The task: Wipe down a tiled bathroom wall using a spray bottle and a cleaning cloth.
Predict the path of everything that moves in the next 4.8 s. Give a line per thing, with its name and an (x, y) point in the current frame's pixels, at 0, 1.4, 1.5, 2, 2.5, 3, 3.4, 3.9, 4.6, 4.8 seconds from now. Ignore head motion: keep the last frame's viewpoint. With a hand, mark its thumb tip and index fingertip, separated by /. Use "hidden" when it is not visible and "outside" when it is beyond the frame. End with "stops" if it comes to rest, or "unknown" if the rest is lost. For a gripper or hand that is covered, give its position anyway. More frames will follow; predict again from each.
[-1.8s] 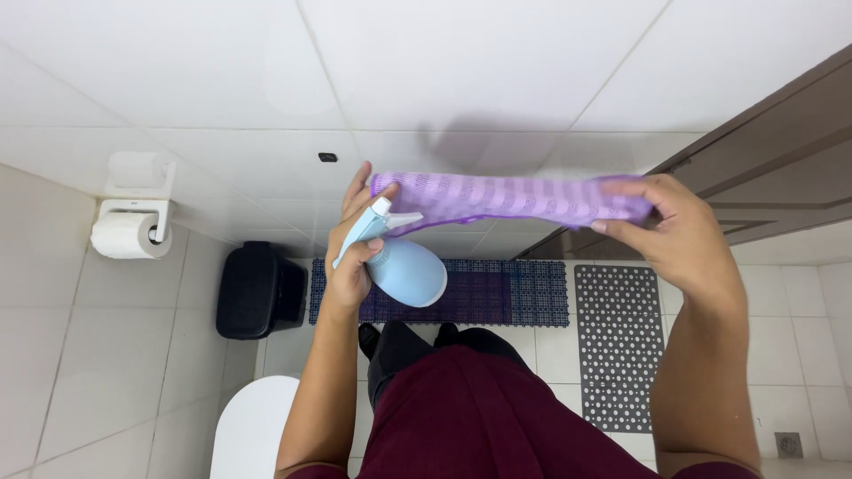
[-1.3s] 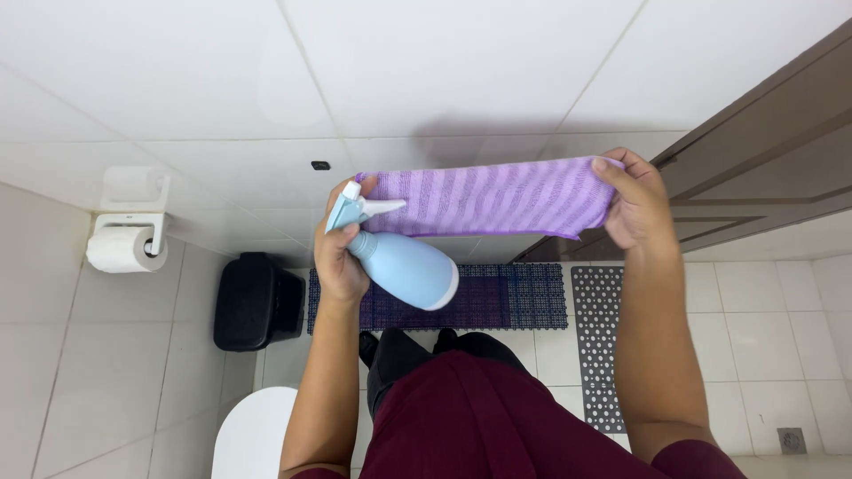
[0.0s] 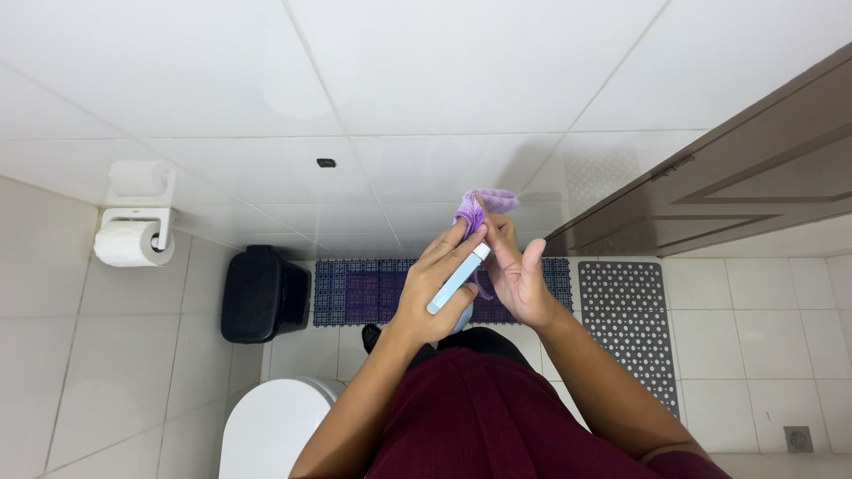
light blue spray bottle: (457, 295) (466, 170) (474, 169) (456, 197) (474, 198) (473, 193) (477, 202) (476, 213) (499, 206) (459, 231)
purple striped cleaning cloth: (479, 210) (596, 183) (605, 191) (630, 8) outside (633, 82) (658, 99) (685, 117) (710, 141) (666, 78)
left hand: (467, 293)/(480, 233) (467, 101)/(483, 85) (474, 93)/(486, 88) (451, 146)/(470, 113) (469, 147)/(494, 116) (460, 151)/(494, 117) (458, 169)/(496, 131) (454, 174)/(490, 141) (530, 95)/(539, 87) (478, 132)/(482, 138)
right hand: (543, 244)/(474, 207) (666, 202)/(627, 149) (647, 214)/(625, 157) (569, 43)/(593, 0) (578, 4)/outside (553, 93)/(617, 50) (600, 96)/(676, 63) (628, 115)/(705, 100) (662, 134)/(744, 116) (598, 105)/(678, 53)

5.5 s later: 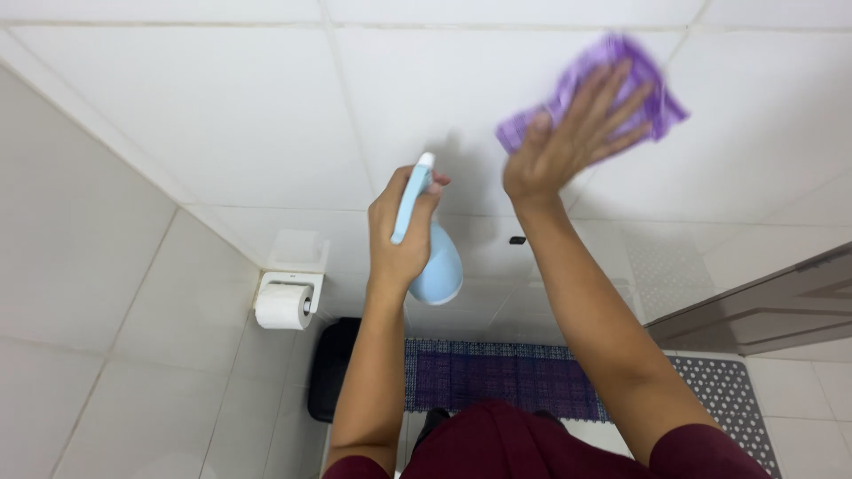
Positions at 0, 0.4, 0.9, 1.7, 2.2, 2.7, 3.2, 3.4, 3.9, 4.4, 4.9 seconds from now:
light blue spray bottle: (434, 253) (381, 266) (361, 247) (356, 252) (372, 255) (360, 276) (347, 306) (337, 307) (350, 292) (382, 274) (367, 275)
purple striped cleaning cloth: (599, 101) (485, 119) (323, 9) (414, 19) (427, 82) (411, 59) (349, 81) (327, 107) (424, 107) (464, 55) (456, 43)
left hand: (435, 190)/(444, 183) (361, 206)/(369, 191) (339, 194)/(350, 186) (322, 199)/(331, 189) (344, 197)/(357, 189) (333, 214)/(351, 210) (312, 243)/(327, 237) (306, 245)/(320, 235) (323, 234)/(336, 226) (364, 217)/(377, 211) (338, 223)/(351, 212)
right hand: (547, 118)/(604, 78) (426, 156)/(436, 105) (297, 70)/(259, 11) (365, 109)/(346, 42) (378, 138)/(375, 75) (362, 120)/(358, 59) (316, 130)/(287, 79) (317, 146)/(274, 120) (388, 152)/(373, 106) (411, 116)/(397, 65) (427, 79)/(397, 42)

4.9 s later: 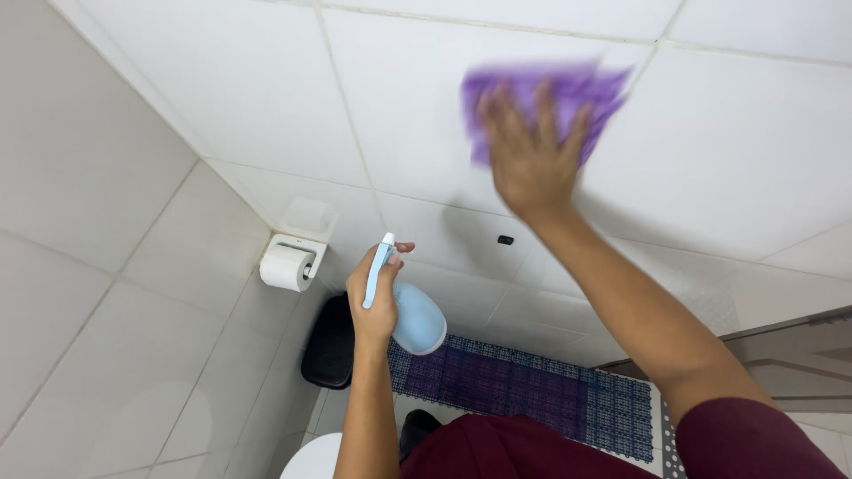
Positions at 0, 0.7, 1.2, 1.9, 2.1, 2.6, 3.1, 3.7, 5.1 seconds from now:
light blue spray bottle: (410, 310) (418, 310) (417, 313) (409, 321) (400, 323) (407, 352) (412, 357) (385, 306) (429, 311)
purple striped cleaning cloth: (542, 110) (526, 160) (554, 94) (420, 76) (415, 165) (412, 260) (354, 306) (303, 344) (325, 196)
left hand: (395, 258)/(408, 247) (403, 254)/(416, 246) (403, 260)/(418, 250) (388, 254)/(406, 247) (374, 268)/(389, 256) (373, 302)/(398, 289) (396, 310)/(392, 295) (309, 339)/(261, 335) (372, 217)/(361, 196)
right hand: (505, 135)/(486, 101) (506, 177)/(484, 157) (511, 116)/(497, 85) (393, 139)/(360, 105) (413, 197)/(393, 192) (431, 215)/(395, 235) (409, 378)/(391, 298) (368, 273)/(361, 259) (439, 290)/(425, 262)

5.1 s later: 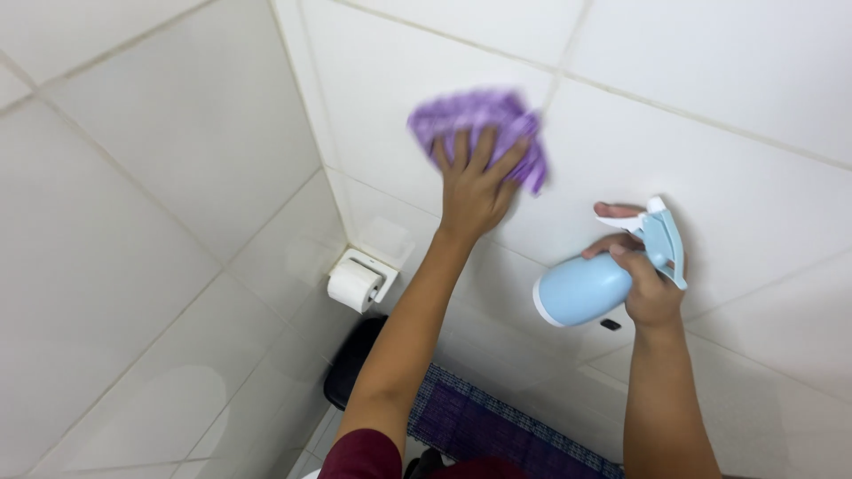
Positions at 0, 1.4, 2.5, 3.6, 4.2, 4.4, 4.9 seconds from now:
light blue spray bottle: (596, 281) (602, 285) (530, 297) (510, 338) (526, 347) (524, 335) (540, 312)
purple striped cleaning cloth: (477, 133) (389, 103) (488, 150) (327, 27) (498, 66) (386, 83) (365, 112)
left hand: (519, 172)/(525, 138) (428, 122)/(401, 87) (501, 155)/(471, 125) (412, 4)/outside (550, 78)/(511, 40) (415, 70)/(379, 77) (385, 100)/(358, 111)
right hand: (621, 254)/(610, 217) (626, 249)/(625, 218) (533, 267)/(521, 248) (506, 308)/(494, 291) (510, 307)/(501, 297) (517, 302)/(510, 290) (555, 279)/(558, 258)

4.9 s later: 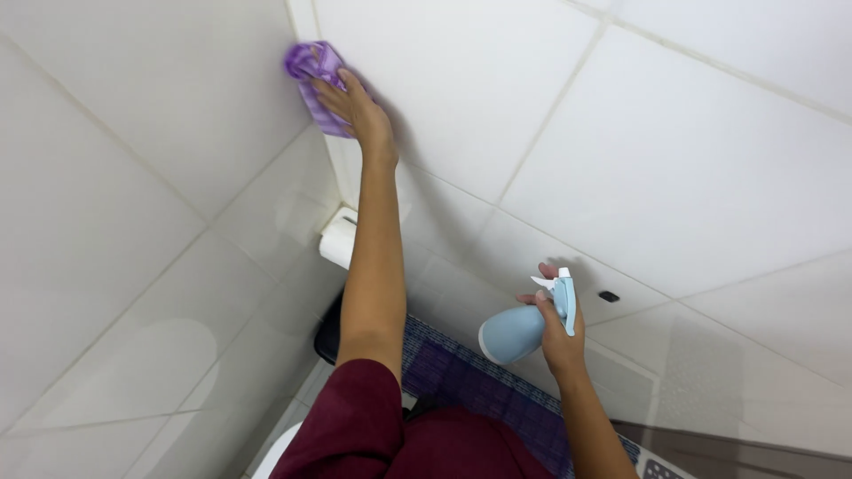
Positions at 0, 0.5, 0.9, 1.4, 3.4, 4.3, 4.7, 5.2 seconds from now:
light blue spray bottle: (520, 327) (538, 349) (553, 364) (565, 371) (609, 377) (606, 392) (597, 392) (597, 392)
purple striped cleaning cloth: (321, 85) (429, 305) (463, 330) (471, 337) (546, 316) (564, 292) (572, 276) (572, 285)
left hand: (344, 73)/(314, 82) (391, 290)/(422, 280) (444, 313)/(466, 314) (453, 316)/(473, 320) (517, 297)/(543, 302) (585, 310)/(581, 292) (579, 308)/(583, 274) (580, 302)/(588, 277)
right hand: (539, 293)/(543, 266) (543, 313)/(538, 297) (563, 339)/(556, 314) (575, 344)/(577, 319) (617, 352)/(614, 332) (616, 365)/(612, 343) (603, 364)/(599, 343) (603, 367)/(599, 346)

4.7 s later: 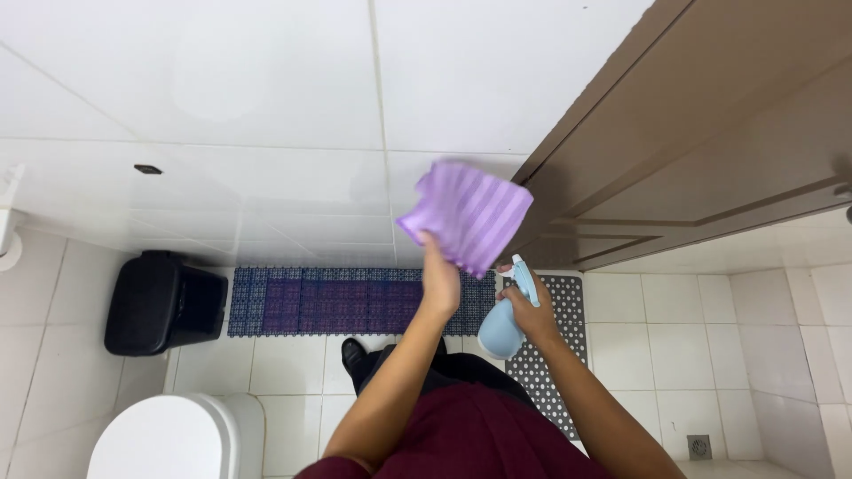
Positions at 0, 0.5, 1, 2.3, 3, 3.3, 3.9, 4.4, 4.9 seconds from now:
light blue spray bottle: (505, 321) (505, 321) (510, 318) (520, 315) (515, 317) (515, 303) (475, 306) (508, 318) (514, 323)
purple striped cleaning cloth: (467, 214) (470, 209) (491, 164) (426, 182) (424, 189) (478, 260) (429, 269) (420, 198) (416, 188)
left hand: (478, 252)/(479, 209) (480, 226)/(486, 197) (522, 203)/(522, 159) (468, 179)/(450, 164) (446, 185)/(423, 181) (428, 240)/(459, 238) (443, 272)/(459, 265) (455, 210)/(444, 206) (401, 186)/(366, 189)
right hand: (508, 292)/(503, 270) (509, 295)/(503, 273) (515, 287)/(510, 266) (519, 285)/(511, 264) (519, 288)/(511, 268) (520, 260)/(514, 247) (440, 305)/(435, 279) (490, 291)/(486, 270) (506, 286)/(501, 271)

